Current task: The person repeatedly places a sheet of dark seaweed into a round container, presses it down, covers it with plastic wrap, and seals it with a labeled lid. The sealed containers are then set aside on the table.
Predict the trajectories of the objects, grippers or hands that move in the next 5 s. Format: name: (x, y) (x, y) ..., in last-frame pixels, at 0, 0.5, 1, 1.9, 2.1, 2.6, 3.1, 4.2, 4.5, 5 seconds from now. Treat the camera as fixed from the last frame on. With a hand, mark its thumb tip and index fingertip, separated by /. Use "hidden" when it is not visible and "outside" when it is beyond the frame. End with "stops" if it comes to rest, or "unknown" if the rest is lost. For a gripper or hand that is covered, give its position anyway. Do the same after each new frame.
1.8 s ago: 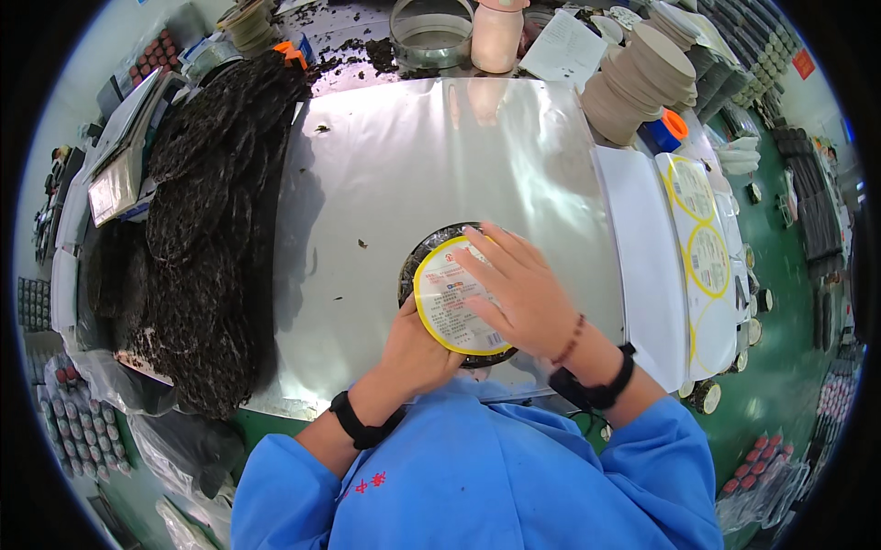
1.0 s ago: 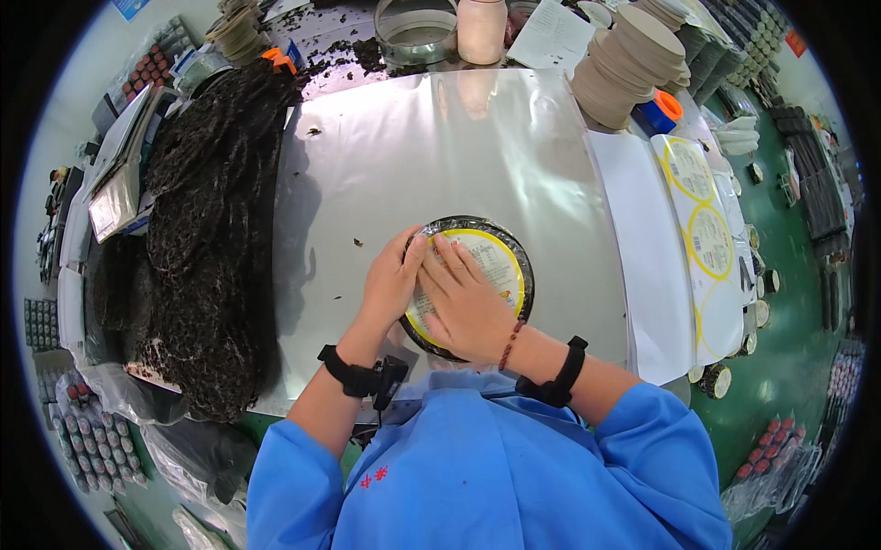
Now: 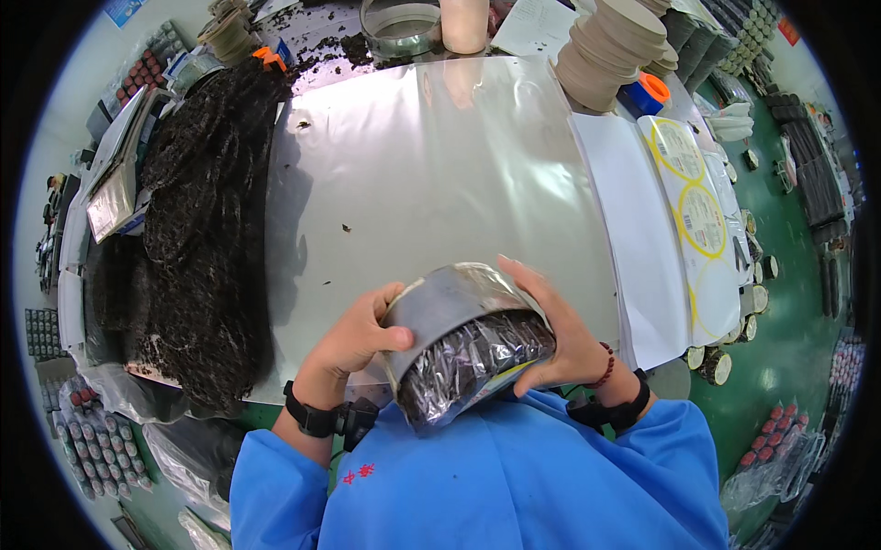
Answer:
round metal ring mold: (461, 309) (435, 302) (435, 302) (426, 297) (422, 293) (462, 342) (435, 190) stops
plastic-wrapped seaweed pack: (472, 364) (536, 269) (744, 107) hidden hidden hidden hidden hidden hidden hidden
round yellow-rimmed label: (493, 385) (547, 273) (745, 105) hidden hidden hidden hidden hidden hidden hidden
clear plastic wrap sheet: hidden hidden hidden (449, 208) (431, 203) (420, 197) (386, 221) (402, 165) stops
brown cardboard disc: (633, 14) (633, 14) (633, 14) (633, 14) (633, 14) (633, 14) (633, 14) (616, 4) (425, 176) (432, 168)
round dark seaweed sheet: hidden hidden hidden hidden hidden hidden (175, 125) (207, 107) (175, 99) (425, 167)
left hand: (415, 336)/(424, 303) (351, 237)/(358, 226) outside (429, 362)/(440, 351) (435, 368)/(442, 353) (453, 423)/(476, 384) (474, 322)/(488, 286) (196, 150)/(190, 130) (176, 128)/(171, 97) (450, 247)/(443, 181)
right hand: (510, 399)/(507, 275) (604, 255)/(580, 226) (728, 207)/(698, 193) (522, 344)/(531, 334) (522, 340)/(529, 330) (511, 254)/(514, 251) (526, 301)/(519, 285) (625, 34)/(618, 26) (456, 222)/(441, 199) (474, 213)/(462, 156)

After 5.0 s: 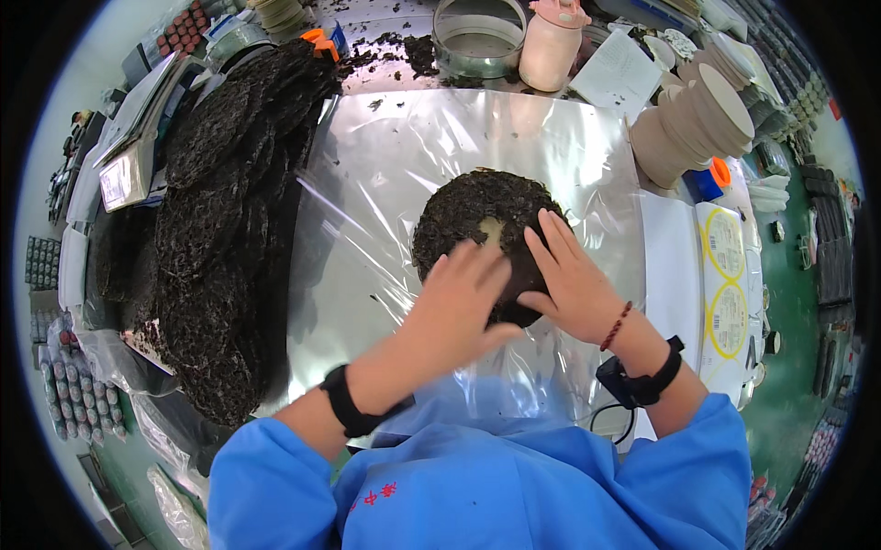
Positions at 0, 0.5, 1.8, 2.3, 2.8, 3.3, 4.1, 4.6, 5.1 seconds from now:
round dark seaweed sheet: (489, 245) (488, 265) (482, 275) (482, 274) (487, 264) (483, 271) hidden hidden hidden
round dark seaweed sheet: hidden hidden hidden (210, 131) (210, 131) (215, 120) (493, 276) (485, 275) (478, 273)
round dark seaweed sheet: hidden hidden hidden hidden hidden hidden (212, 122) (247, 104) (261, 15)
left hand: (494, 324)/(501, 257) (472, 300)/(471, 234) (447, 200)/(441, 206) (512, 403)/(527, 384) (518, 397)/(524, 354) (223, 160)/(214, 126) (477, 357)/(491, 331) (242, 150)/(220, 105) (204, 136)/(193, 64)
right hand: (524, 292)/(527, 230) (499, 278)/(495, 247) (535, 250)/(554, 208) (479, 325)/(446, 286) (479, 333)/(444, 287) (475, 335)/(444, 290) (500, 294)/(490, 248) (452, 318)/(442, 268) (448, 308)/(440, 262)

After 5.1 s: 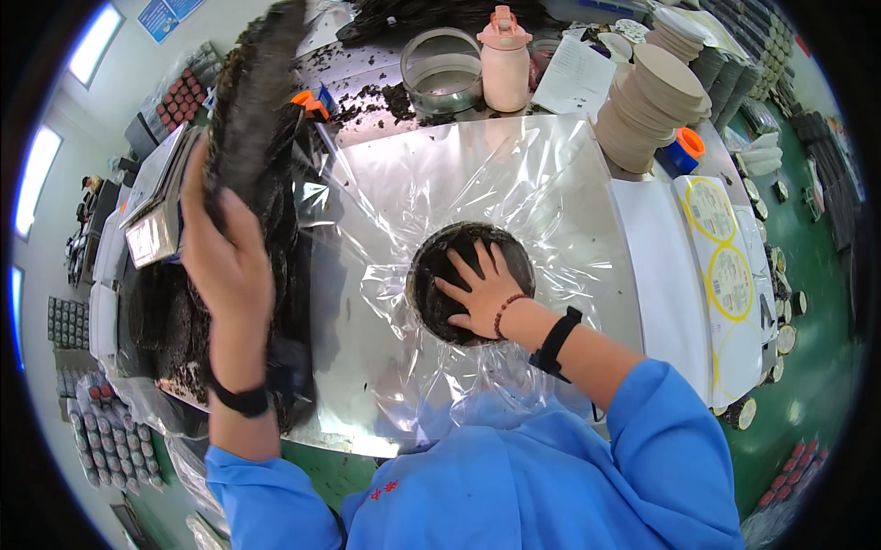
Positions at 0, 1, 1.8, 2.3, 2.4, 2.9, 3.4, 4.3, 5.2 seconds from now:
round dark seaweed sheet: (255, 103) (460, 284) (463, 290) (470, 285) (468, 284) (469, 285) (469, 285) (468, 284) (475, 305)
left hand: (230, 191)/(214, 142) (505, 305)/(483, 292) (515, 307)/(494, 259) (518, 306)/(504, 259) (516, 304)/(502, 258) (522, 308)/(509, 259) unknown
right hand: (451, 319)/(439, 280) (487, 233)/(499, 220) (469, 237)/(477, 215) (505, 250)/(509, 208) (508, 248)/(507, 203) (538, 157)/(563, 151) (562, 195)/(557, 177) (555, 359)/(535, 350) (495, 368)/(490, 335)

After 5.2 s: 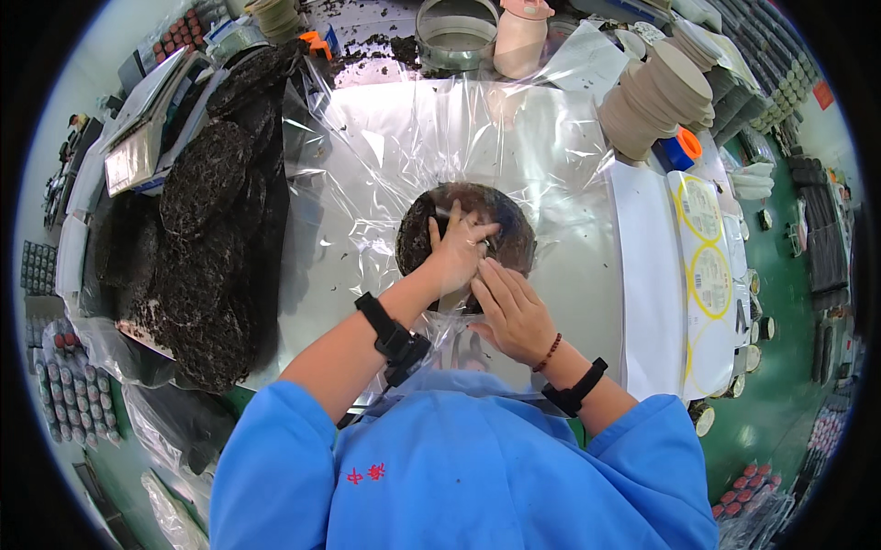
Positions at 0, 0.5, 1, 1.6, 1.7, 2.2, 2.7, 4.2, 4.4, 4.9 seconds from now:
clear plastic wrap sheet: (447, 206) (418, 234) (454, 189) (423, 201) (414, 214) (491, 274) (482, 274) stops
round dark seaweed sheet: (465, 247) (460, 250) (466, 243) (474, 281) (476, 281) (482, 281) (479, 276) stops
round yellow-rimmed label: (710, 280) (710, 280) (710, 280) (710, 280) (710, 280) (710, 280) (710, 280) (710, 280) (712, 280) (733, 275)
left hand: (480, 249)/(489, 222) (328, 316)/(336, 310) (472, 281)/(459, 220) (488, 326)/(493, 295) (480, 337)/(488, 314) (468, 293)/(476, 271) (468, 280)/(485, 242) (483, 312)/(497, 252) (482, 317)/(501, 252) (492, 285)/(507, 259)
right hand: (475, 322)/(475, 284) (452, 325)/(471, 303) (475, 312)/(480, 299) (493, 289)/(479, 260) (492, 295)/(483, 268) (497, 289)/(498, 260) (488, 301)/(481, 282) (558, 320)/(563, 307) (690, 294)/(698, 283) (754, 319)/(758, 319)

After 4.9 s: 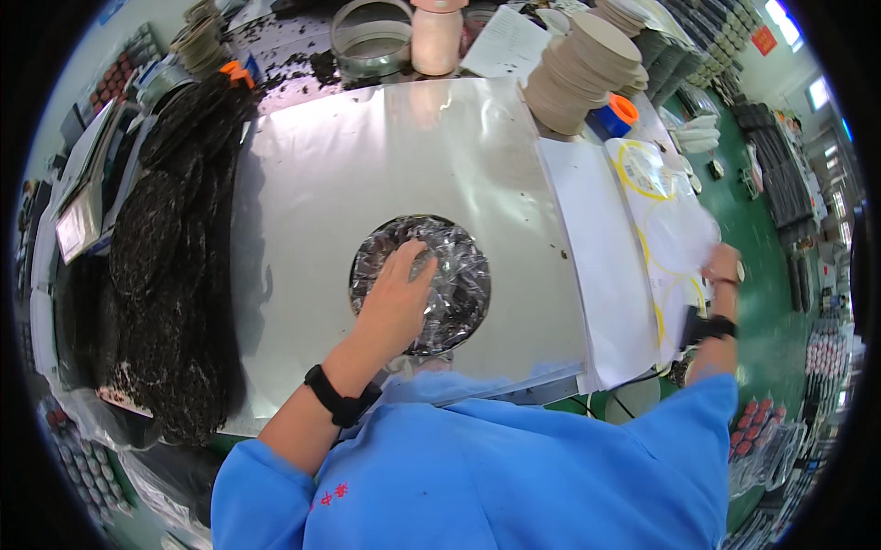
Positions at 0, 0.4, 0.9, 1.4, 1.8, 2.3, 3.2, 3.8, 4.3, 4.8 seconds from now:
round metal ring mold: (420, 285) (420, 285) (420, 285) (420, 285) (426, 281) (426, 309) (396, 303) (365, 297) stops
round dark seaweed sheet: (420, 285) (414, 299) (421, 285) (427, 285) (427, 281) (455, 340) (499, 290) (509, 286) (792, 228) hidden
round yellow-rimmed label: (695, 234) (429, 252) (414, 283) (423, 281) (425, 281) (460, 352) (500, 330) (533, 288) (805, 233) hidden
left hand: (439, 291)/(450, 262) (425, 312)/(434, 286) (416, 328)/(426, 297) (377, 274)/(360, 243) (366, 259)/(377, 250) (403, 327)/(395, 294) (331, 279)/(351, 286) (395, 351)/(394, 330) (464, 390)/(467, 374) (442, 382)/(452, 371)
right hand: (725, 274)/(729, 273) (487, 317)/(453, 294) (419, 307)/(404, 268) (395, 319)/(379, 276) (461, 236)/(467, 225) (489, 331)/(489, 241) (573, 318)/(555, 250) (570, 288)/(532, 273) (712, 242)/(700, 223) (483, 373)/(490, 360)

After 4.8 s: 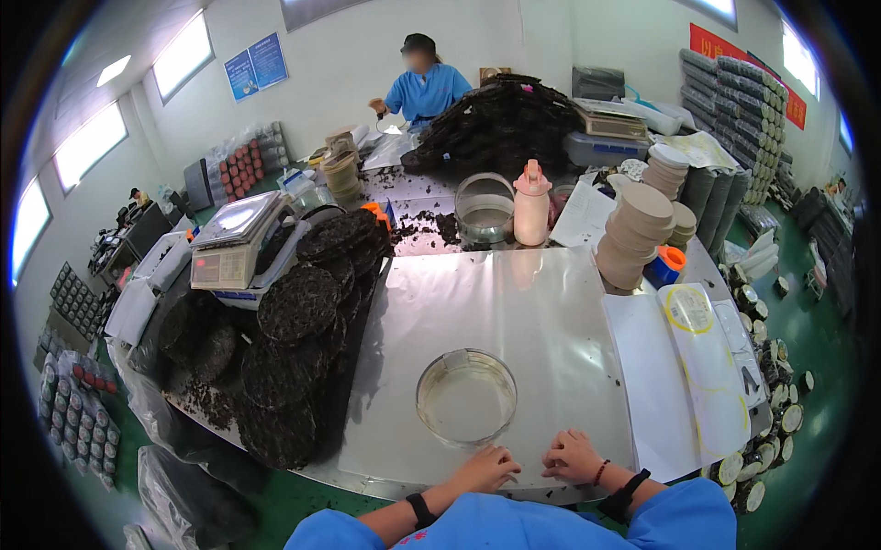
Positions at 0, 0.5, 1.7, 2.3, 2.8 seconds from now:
round metal ring mold: (467, 396) (465, 394) (490, 340) stops
brown cardboard disc: (647, 201) (647, 201) (640, 195) (639, 192) (486, 327)
round dark seaweed sheet: (299, 302) (299, 302) (299, 302) (302, 303) (417, 281)
left hand: (508, 479)/(518, 470) (476, 456)/(480, 435) (460, 485)/(465, 469) (311, 327)/(305, 299) (414, 328)/(421, 303)
right hand: (543, 476)/(551, 466) (542, 448)/(543, 446) (637, 216)/(640, 197) (652, 206)/(657, 206) (517, 339)/(516, 316)

